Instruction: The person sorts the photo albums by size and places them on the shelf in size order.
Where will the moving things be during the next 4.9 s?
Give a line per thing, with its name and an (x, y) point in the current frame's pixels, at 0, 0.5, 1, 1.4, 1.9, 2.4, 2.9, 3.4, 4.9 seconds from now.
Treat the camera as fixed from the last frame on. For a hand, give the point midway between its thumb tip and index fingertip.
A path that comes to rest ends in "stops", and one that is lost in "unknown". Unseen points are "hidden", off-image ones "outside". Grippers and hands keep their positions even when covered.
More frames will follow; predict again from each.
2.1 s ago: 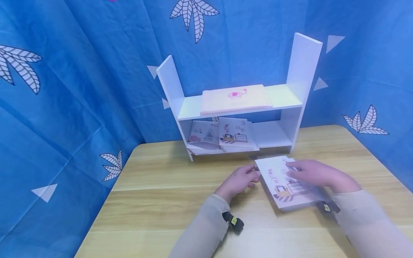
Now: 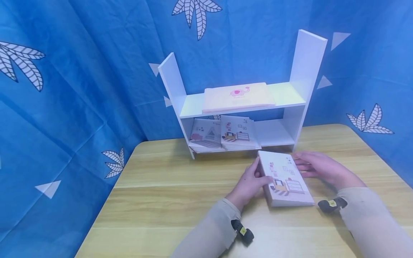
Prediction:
stack of white illustrated photo albums: (285, 178) (283, 181) (285, 180) (283, 173) (266, 157) (264, 146) (271, 132) (266, 127) (263, 127)
left hand: (264, 166) (266, 169) (267, 168) (264, 163) (249, 148) (248, 140) (258, 130) (258, 128) (253, 125)
right hand: (294, 156) (293, 157) (291, 157) (289, 151) (279, 151) (278, 144) (286, 129) (276, 122) (270, 126)

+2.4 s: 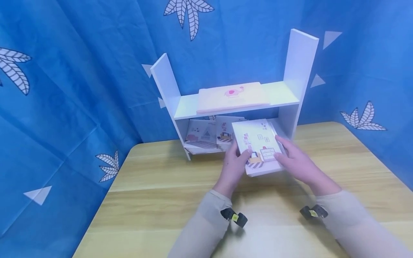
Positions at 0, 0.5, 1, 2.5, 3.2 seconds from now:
stack of white illustrated photo albums: (259, 146) (266, 131) (261, 127) stops
left hand: (243, 140) (252, 130) (253, 128) (248, 125) (247, 127)
right hand: (273, 143) (280, 128) (270, 122) (265, 125) (266, 129)

